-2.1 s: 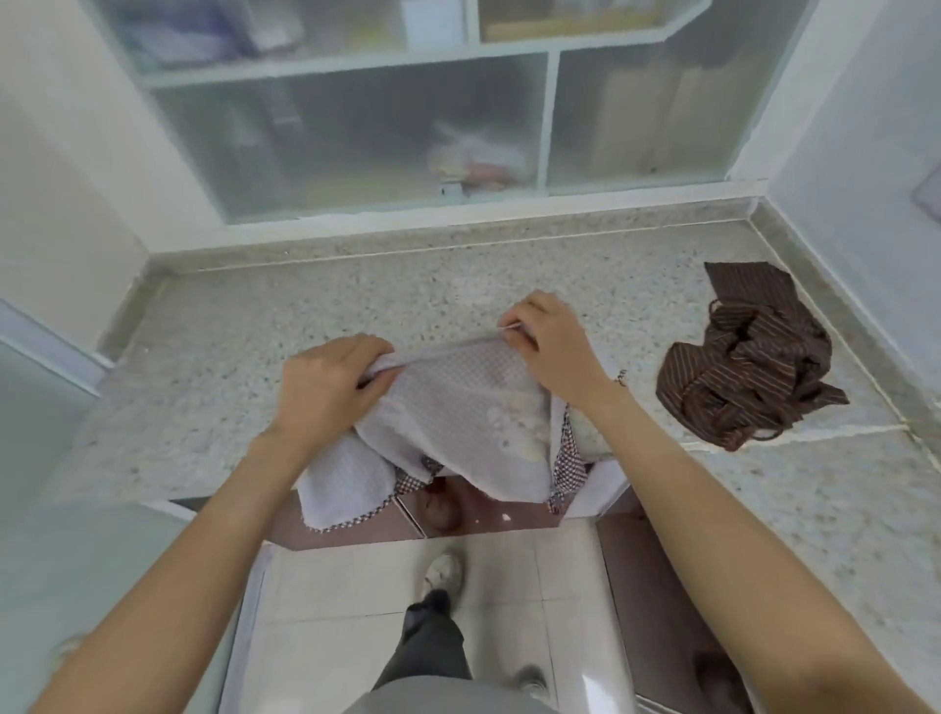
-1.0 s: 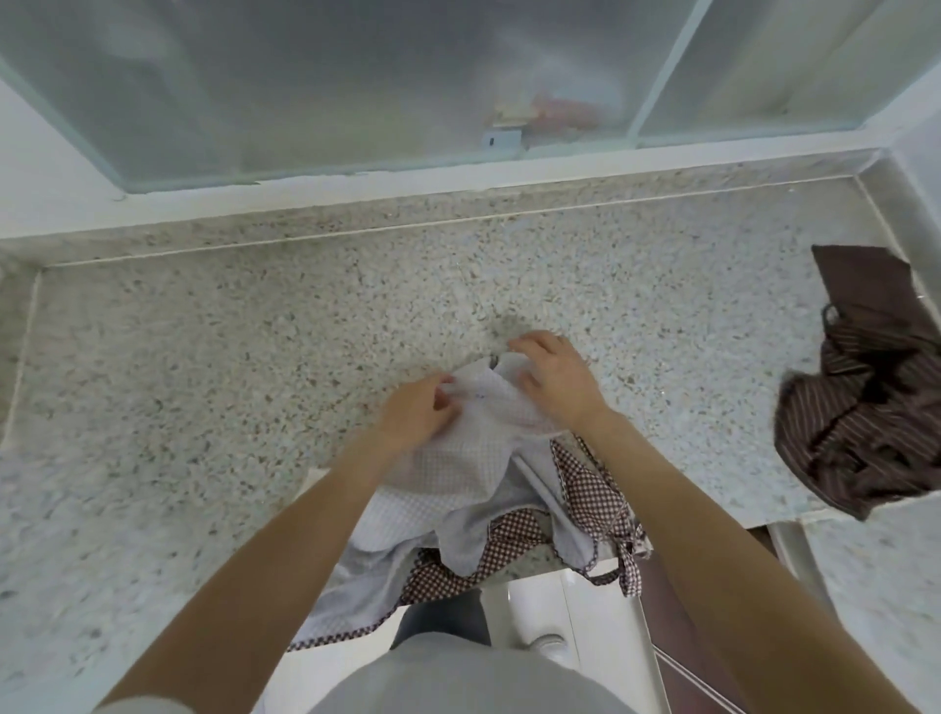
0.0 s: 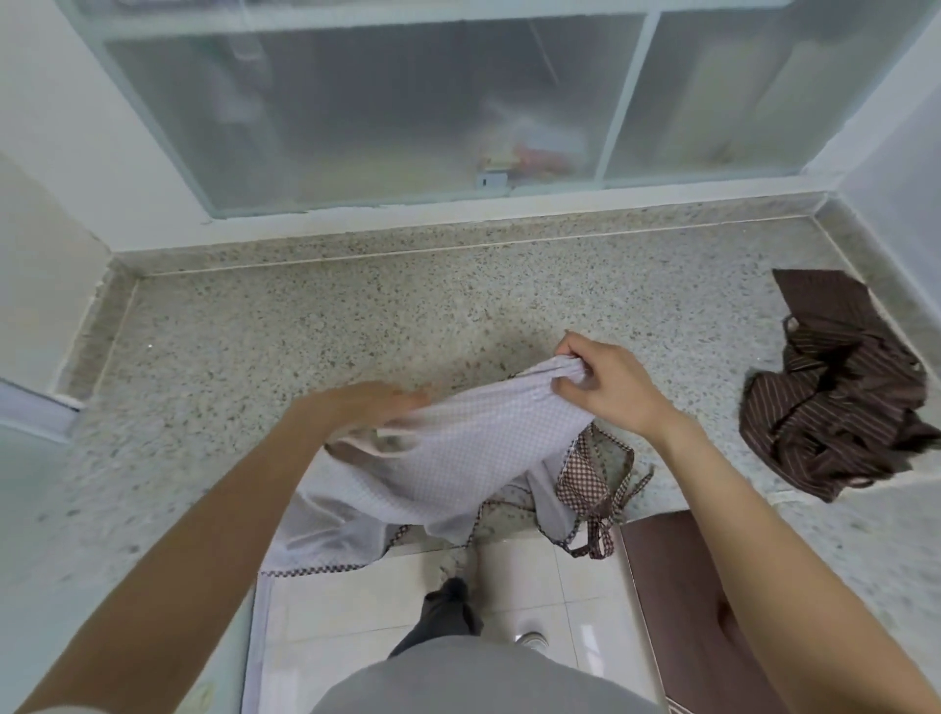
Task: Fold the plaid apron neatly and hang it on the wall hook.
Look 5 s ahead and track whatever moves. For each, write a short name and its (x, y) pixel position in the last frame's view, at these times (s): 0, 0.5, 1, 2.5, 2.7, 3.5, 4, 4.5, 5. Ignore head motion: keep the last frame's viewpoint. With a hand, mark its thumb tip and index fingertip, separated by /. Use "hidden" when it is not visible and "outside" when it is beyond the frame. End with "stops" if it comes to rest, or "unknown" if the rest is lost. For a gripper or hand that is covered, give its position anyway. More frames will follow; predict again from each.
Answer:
red-and-white plaid apron: (448, 471) (445, 524) (426, 523) (361, 400) (364, 378) (380, 383) (368, 366) (375, 379) (371, 375)
left hand: (439, 390)/(425, 411) (393, 471)/(382, 456) (339, 463)/(335, 445) (192, 267)/(190, 266) (219, 254)/(214, 260) (301, 299)/(280, 274) (305, 313)/(304, 305) (330, 526)/(320, 512) (273, 518)/(270, 519)
right hand: (547, 382)/(562, 375) (504, 442)/(497, 409) (454, 454)/(461, 447) (431, 233)/(437, 237) (435, 222)/(437, 220) (402, 293)/(427, 270) (407, 329)/(416, 323) (412, 522)/(416, 506) (438, 487)/(443, 495)

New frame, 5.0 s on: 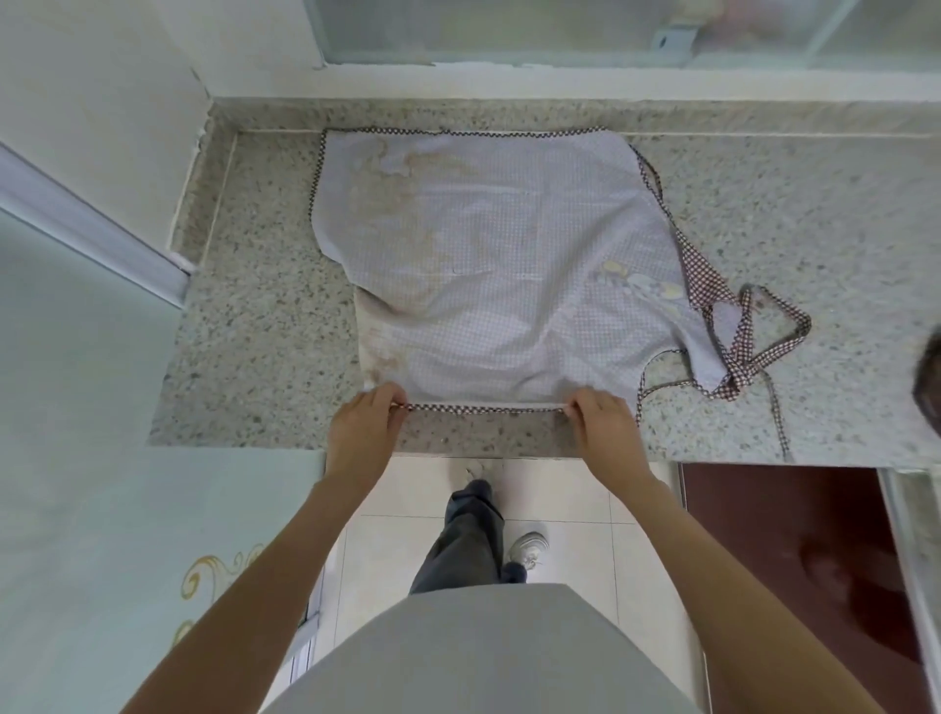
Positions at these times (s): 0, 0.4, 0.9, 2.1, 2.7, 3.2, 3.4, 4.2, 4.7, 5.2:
red-and-white plaid apron: (507, 272) (506, 265) (490, 286) (509, 260) (591, 242) (568, 251) (566, 261) (576, 324) (560, 304) (533, 269)
left hand: (400, 408)/(396, 409) (330, 349)/(343, 347) (351, 400)/(344, 399) (719, 325)/(739, 306) (799, 216)/(799, 213) (743, 338)/(749, 297) (721, 327)/(743, 288) (637, 480)/(611, 443) (557, 446)/(556, 424) (469, 333)/(450, 324)
right hand: (576, 403)/(575, 412) (588, 381)/(587, 390) (604, 399)/(603, 399) (761, 376)/(765, 360) (901, 335)/(932, 318) (782, 360)/(815, 319) (767, 378)/(773, 364) (656, 460)/(658, 459) (682, 410)/(679, 409) (680, 264)/(676, 273)

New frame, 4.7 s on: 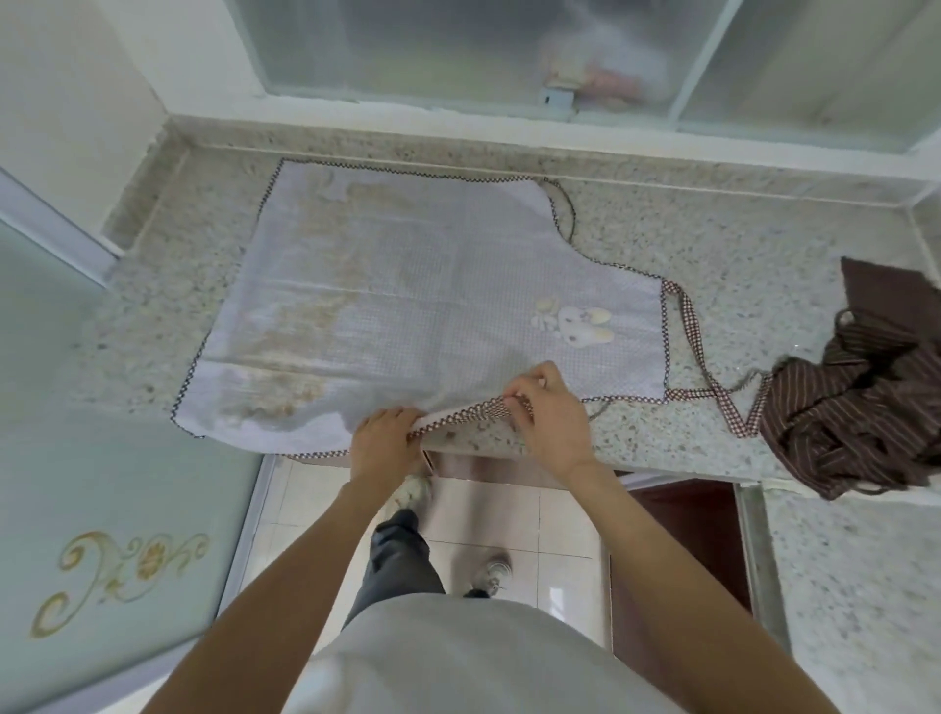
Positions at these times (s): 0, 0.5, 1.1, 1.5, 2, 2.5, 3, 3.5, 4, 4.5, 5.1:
red-and-white plaid apron: (426, 302) (410, 271) (416, 270) (423, 272) (450, 242) (450, 255) (443, 246) (423, 237) (426, 243) (440, 259) (446, 252)
left hand: (417, 430)/(421, 412) (338, 318)/(325, 311) (367, 344)/(365, 338) (328, 271)/(330, 281) (348, 148)/(348, 153) (357, 167)/(359, 174) (324, 192)/(332, 172) (270, 138)/(283, 145) (350, 212)/(349, 184) (417, 205)/(415, 172) (426, 199)/(420, 171)
right hand: (511, 396)/(512, 397) (530, 274)/(532, 284) (529, 267)/(530, 276) (525, 262)/(527, 266) (546, 159)/(547, 163) (534, 183)/(538, 185) (433, 188)/(436, 190) (408, 222)/(426, 204) (448, 201)/(465, 199) (527, 189)/(541, 190) (554, 191)/(557, 179)

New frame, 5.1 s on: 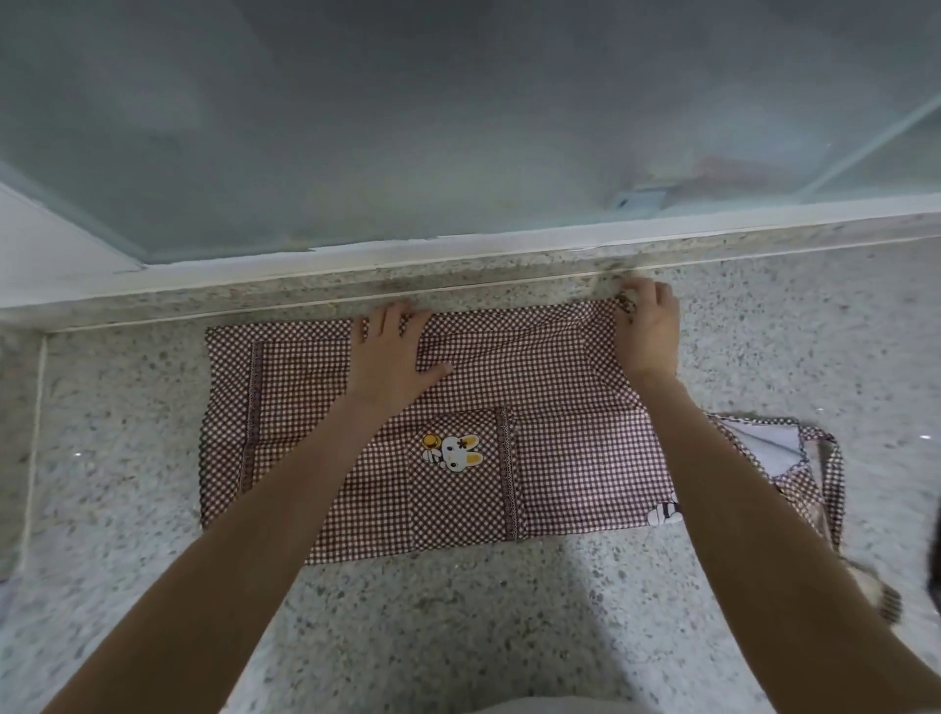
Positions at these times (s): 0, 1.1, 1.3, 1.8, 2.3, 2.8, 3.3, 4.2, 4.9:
red-and-white plaid apron: (493, 427) (530, 449) (542, 452) (552, 451) (541, 448) (526, 452) (508, 461) (482, 489) (483, 523)
left hand: (450, 362)/(426, 309) (669, 524)/(672, 514) (668, 548)/(675, 542) (687, 521)/(663, 461) (689, 513)/(656, 454) (442, 583)/(426, 543) (232, 565)/(195, 569) (349, 624)/(350, 588) (293, 597)/(294, 593)
right hand: (627, 311)/(628, 288) (796, 453)/(779, 443) (802, 445)/(792, 437) (733, 493)/(733, 473) (800, 400)/(802, 371) (509, 593)/(490, 563) (465, 565)/(464, 553) (426, 584)/(429, 578) (541, 563)/(554, 565)

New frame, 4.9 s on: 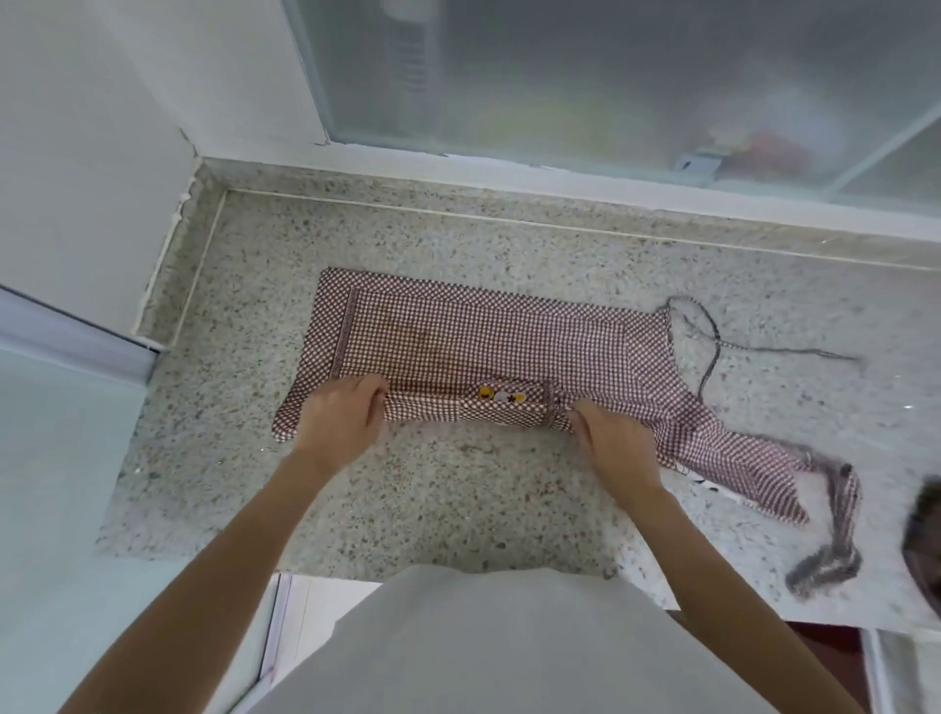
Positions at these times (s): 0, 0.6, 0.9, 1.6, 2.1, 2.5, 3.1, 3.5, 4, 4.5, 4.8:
red-and-white plaid apron: (537, 368) (514, 335) (514, 331) (535, 339) (534, 346) (558, 343) (562, 341) (553, 342) (553, 342) (538, 341) (538, 341)
left hand: (376, 397)/(379, 393) (413, 276)/(410, 277) (418, 271)/(411, 272) (574, 361)/(574, 343) (532, 374)/(552, 352) (591, 367)/(570, 342) (643, 388)/(618, 330) (563, 355)/(560, 328) (367, 347)/(349, 328) (331, 336)/(292, 317) (327, 334)/(291, 324)
right hand: (575, 411)/(583, 424) (588, 303)/(594, 308) (588, 302)/(597, 309) (636, 462)/(673, 469) (792, 417)/(798, 420) (789, 358)/(801, 354) (781, 411)/(778, 369) (682, 381)/(669, 377) (486, 402)/(493, 362) (485, 395)/(489, 363) (497, 408)/(497, 387)

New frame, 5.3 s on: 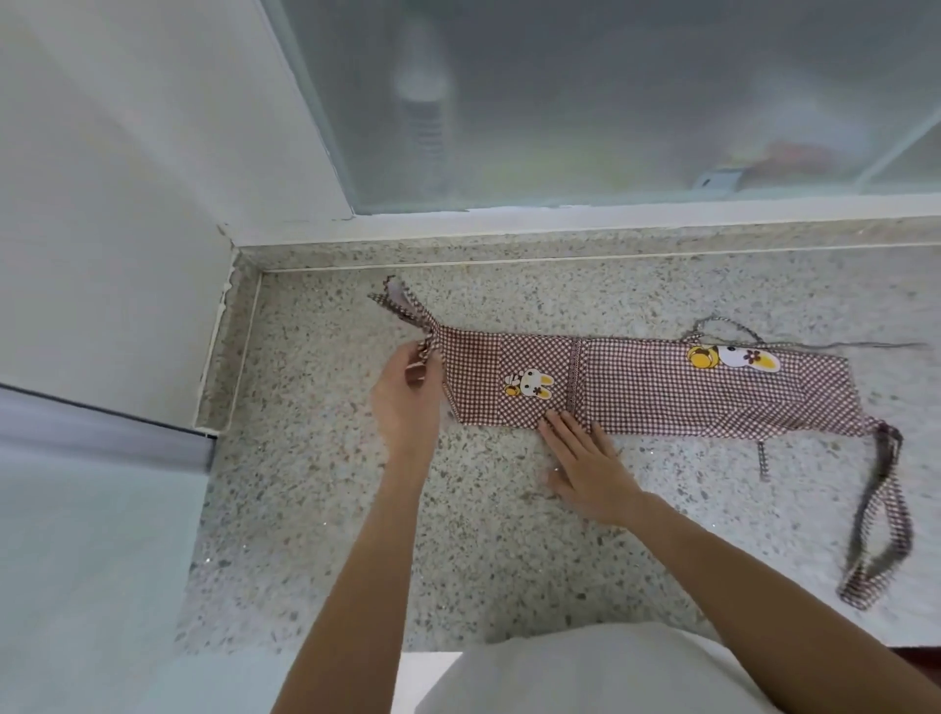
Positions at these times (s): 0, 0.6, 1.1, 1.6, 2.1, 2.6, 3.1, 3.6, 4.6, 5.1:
red-and-white plaid apron: (610, 383) (683, 384) (691, 379) (688, 379) (717, 387) (723, 406) (722, 406) (725, 395) (747, 381) (717, 367)
left hand: (431, 352)/(425, 342) (659, 417)/(649, 407) (540, 428)/(509, 411) (592, 409)/(546, 401) (586, 430)/(603, 396) (597, 440)/(608, 417) (606, 423)/(609, 402) (587, 416)/(591, 401) (718, 399)/(706, 391) (689, 301)/(690, 303)
right hand: (543, 472)/(549, 417) (720, 419)/(726, 395) (635, 407)/(670, 363) (634, 404)/(662, 360) (831, 415)/(825, 379) (861, 452)/(855, 428) (816, 426)/(820, 403) (731, 469)/(719, 441) (759, 443)/(750, 424) (760, 422)/(761, 427)

